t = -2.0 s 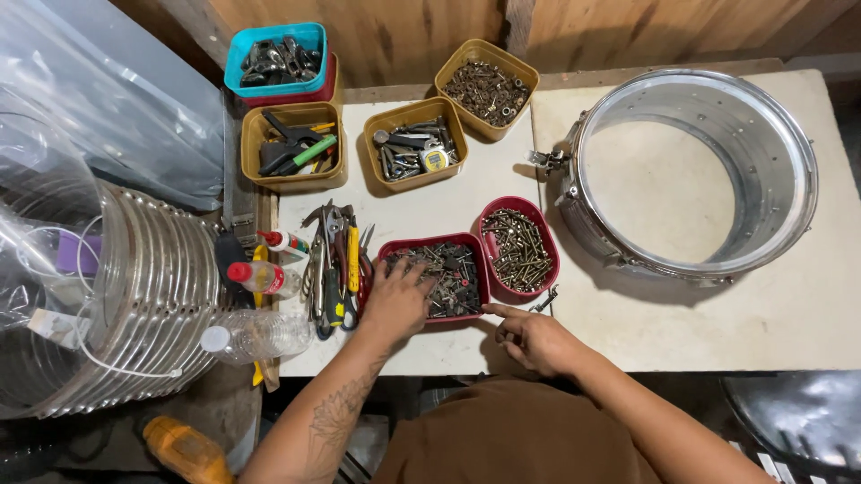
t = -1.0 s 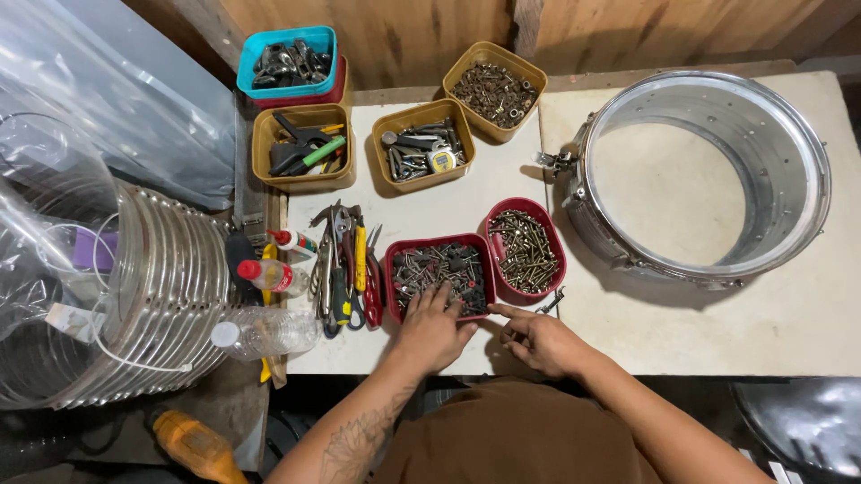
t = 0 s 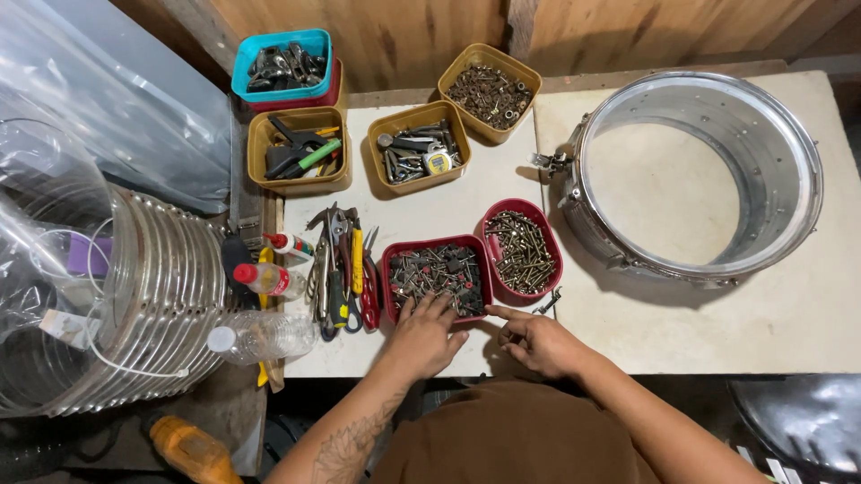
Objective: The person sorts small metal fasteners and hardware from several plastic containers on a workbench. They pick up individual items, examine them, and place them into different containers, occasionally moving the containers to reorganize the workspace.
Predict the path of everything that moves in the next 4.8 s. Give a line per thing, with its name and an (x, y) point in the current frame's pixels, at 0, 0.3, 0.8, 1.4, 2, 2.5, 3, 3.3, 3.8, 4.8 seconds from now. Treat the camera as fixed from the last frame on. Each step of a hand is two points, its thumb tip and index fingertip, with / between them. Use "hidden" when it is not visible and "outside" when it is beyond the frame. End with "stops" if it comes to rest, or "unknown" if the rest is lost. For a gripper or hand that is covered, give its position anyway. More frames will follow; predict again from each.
thin silver screw: hidden hidden hidden hidden (423, 299) (482, 330) (487, 334) (483, 335) (454, 331) (437, 324)
left hand: (467, 338)/(455, 317) (452, 344)/(445, 319) (415, 301)/(419, 301) (443, 295)/(436, 290) (430, 308)/(426, 304) (474, 341)/(473, 339) (478, 340)/(475, 340) (473, 343)/(470, 345) (446, 338)/(446, 344) (432, 333)/(433, 337)
right hand: (505, 350)/(505, 347) (504, 348)/(503, 346) (505, 349)/(505, 346) (504, 349)/(503, 345) (502, 333)/(499, 325) (498, 325)/(506, 307) (500, 331)/(507, 311) (507, 315)/(516, 296) (521, 257)/(497, 231) (503, 241)/(500, 244)

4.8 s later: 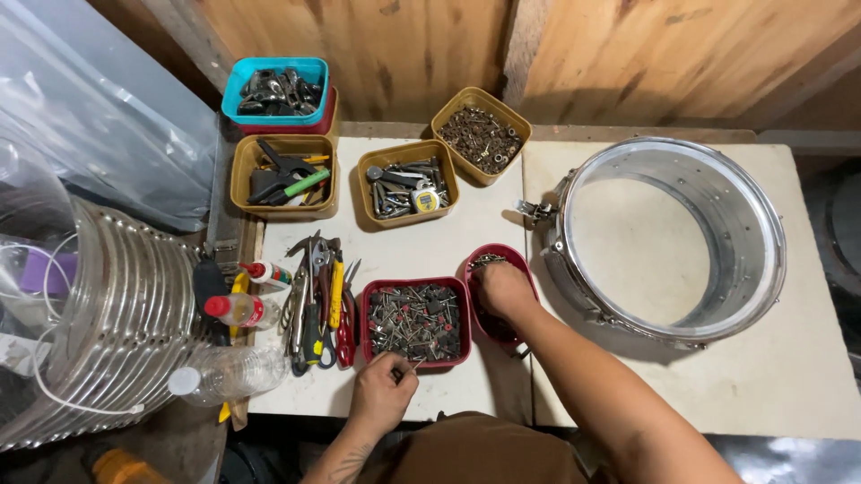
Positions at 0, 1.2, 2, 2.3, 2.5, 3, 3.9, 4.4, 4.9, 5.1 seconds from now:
thin silver screw: (414, 366) (413, 374) (410, 382) (411, 379) (414, 379) (403, 384) (487, 348) (480, 353) (477, 372) (475, 387)
left hand: (408, 375)/(409, 379) (407, 383)/(408, 384) (402, 393)/(402, 395) (404, 391)/(405, 392) (405, 390)/(405, 392) (396, 394)/(396, 396) (473, 359)/(467, 368) (465, 365)/(460, 376) (465, 381)/(458, 389) (463, 398)/(456, 405)
right hand: (486, 283)/(482, 284) (516, 283)/(510, 279) (498, 307)/(507, 298) (500, 302)/(496, 285) (496, 303)/(504, 307) (493, 294)/(490, 299) (509, 340)/(516, 328) (493, 351)/(500, 334) (485, 370)/(493, 349) (484, 385)/(490, 366)

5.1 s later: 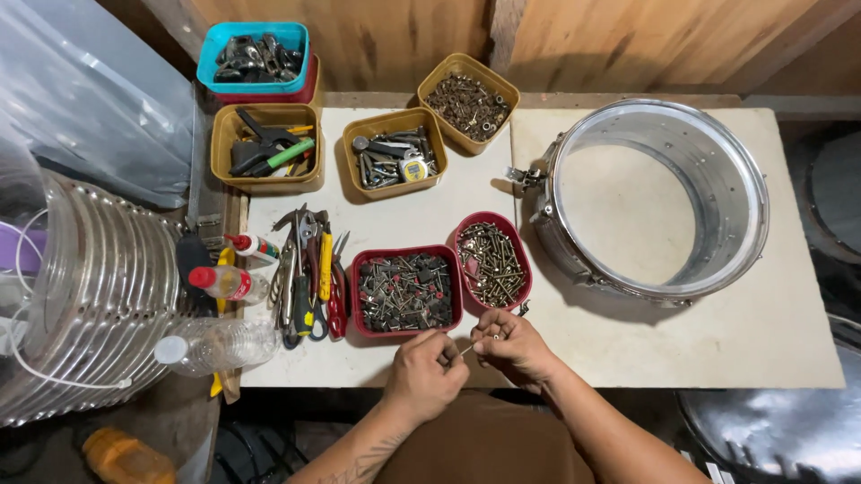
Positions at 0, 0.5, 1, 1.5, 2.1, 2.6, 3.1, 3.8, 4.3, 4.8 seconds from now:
thin silver screw: (467, 350) (460, 359) (458, 355) (454, 360) (456, 364) (454, 353) (452, 342) (472, 361) stops
left hand: (456, 360)/(448, 366) (445, 364)/(450, 367) (447, 362)/(449, 365) (448, 366)/(446, 361) (443, 366)/(445, 358) (422, 324)/(411, 308) (450, 354)/(447, 348) (465, 364)/(462, 366) stops
right hand: (475, 348)/(481, 329) (470, 359)/(474, 341) (469, 355)/(476, 340) (467, 356)/(466, 341) (462, 360)/(458, 362) (472, 364)/(470, 356) (482, 360)/(482, 354) (480, 361)/(479, 354) (476, 356)/(476, 349) (480, 366)/(481, 355)

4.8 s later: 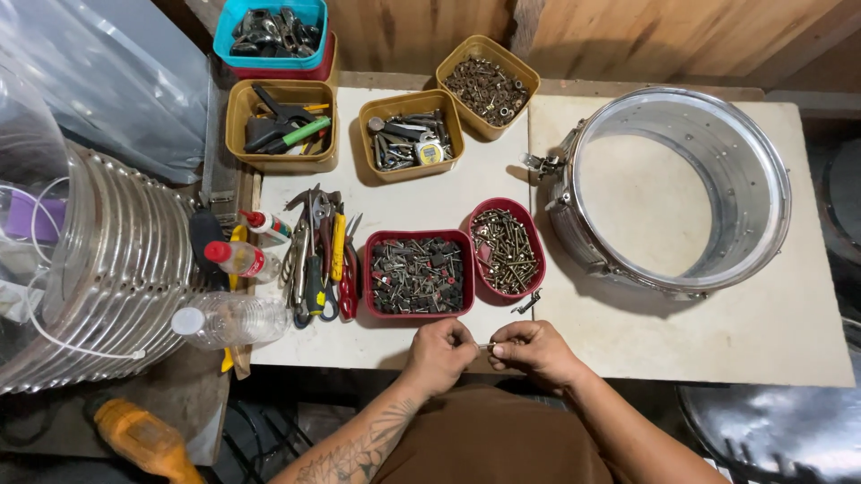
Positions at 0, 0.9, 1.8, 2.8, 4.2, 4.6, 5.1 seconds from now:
thin silver screw: (484, 347) (484, 342) (487, 348) (458, 316) (422, 303) (426, 307) (463, 286)
left hand: (474, 346)/(473, 345) (476, 344)/(474, 343) (482, 350)/(475, 349) (450, 310)/(452, 320) (414, 298)/(416, 309) (421, 310)/(417, 309) (455, 295)/(454, 286)
right hand: (491, 351)/(492, 341) (495, 332)/(499, 348) (491, 327)/(502, 355) (518, 290)/(505, 291) (487, 234)/(486, 242) (486, 236)/(482, 235) (482, 273)/(485, 276)

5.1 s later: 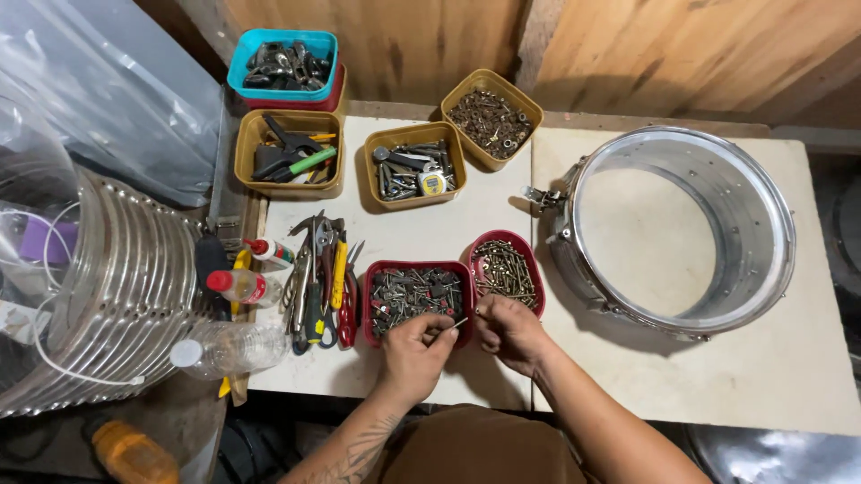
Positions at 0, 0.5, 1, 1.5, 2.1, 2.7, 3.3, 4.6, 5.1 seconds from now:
thin silver screw: (460, 323) (465, 328) (464, 335) (464, 342) (442, 337) (431, 347) (417, 352) hidden (407, 355)
left hand: (452, 331)/(452, 323) (460, 335)/(460, 330) (457, 341)/(457, 339) (462, 348)/(462, 345) (438, 338)/(441, 330) (423, 354)/(427, 345) (415, 362)/(413, 351) (408, 334)/(412, 324) (409, 359)/(412, 352)
right hand: (480, 309)/(483, 312) (474, 327)/(475, 318) (472, 337)/(466, 327) (468, 329)/(476, 353) (490, 319)/(491, 332) (495, 279)/(491, 282) (490, 289)/(490, 278) (491, 281)/(486, 272) (486, 288)/(489, 283)

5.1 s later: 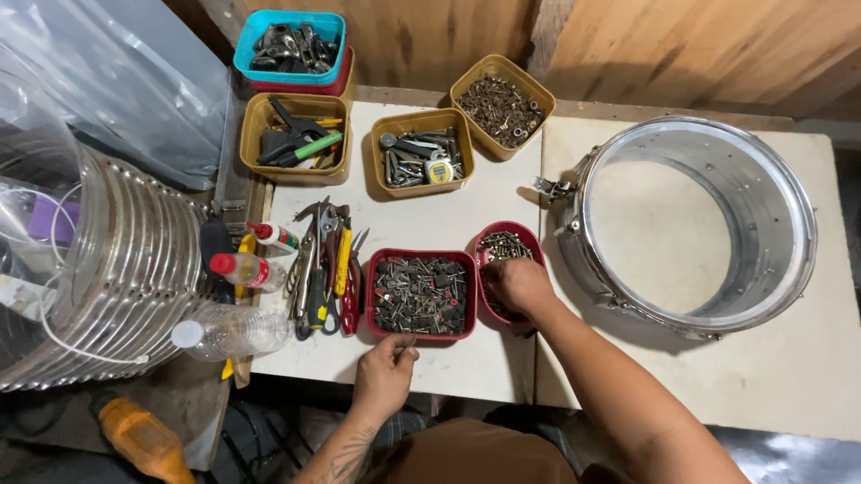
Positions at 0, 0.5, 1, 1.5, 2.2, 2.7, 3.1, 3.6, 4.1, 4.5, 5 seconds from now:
tan tub of rusty nuts and washers: (502, 108) (502, 108) (502, 108) (502, 108) (502, 108) (502, 108) (502, 108) (509, 103) (497, 128) (489, 179) (486, 185)
tan tub of tools with a yellow tape measure: (421, 153) (421, 153) (421, 153) (421, 153) (421, 153) (421, 153) (421, 153) (421, 153) (407, 160) (396, 174) (391, 180)
left hand: (411, 350)/(414, 343) (429, 311)/(430, 305) (414, 309)/(417, 299) (429, 284)/(423, 285) (436, 292)/(438, 289) (486, 204)/(474, 205) (494, 197)/(493, 202) (534, 186)/(527, 174) (474, 199)/(484, 181) (458, 247)/(462, 234) (496, 325)/(492, 312)
right hand: (492, 281)/(495, 276) (497, 274)/(501, 270) (522, 312)/(523, 304) (526, 332)/(521, 324) (520, 333)/(514, 318) (540, 345)/(532, 333) (549, 339)/(540, 330) (608, 378)/(593, 378) (596, 367)/(588, 358) (552, 331)/(544, 317) (519, 324)/(518, 305)

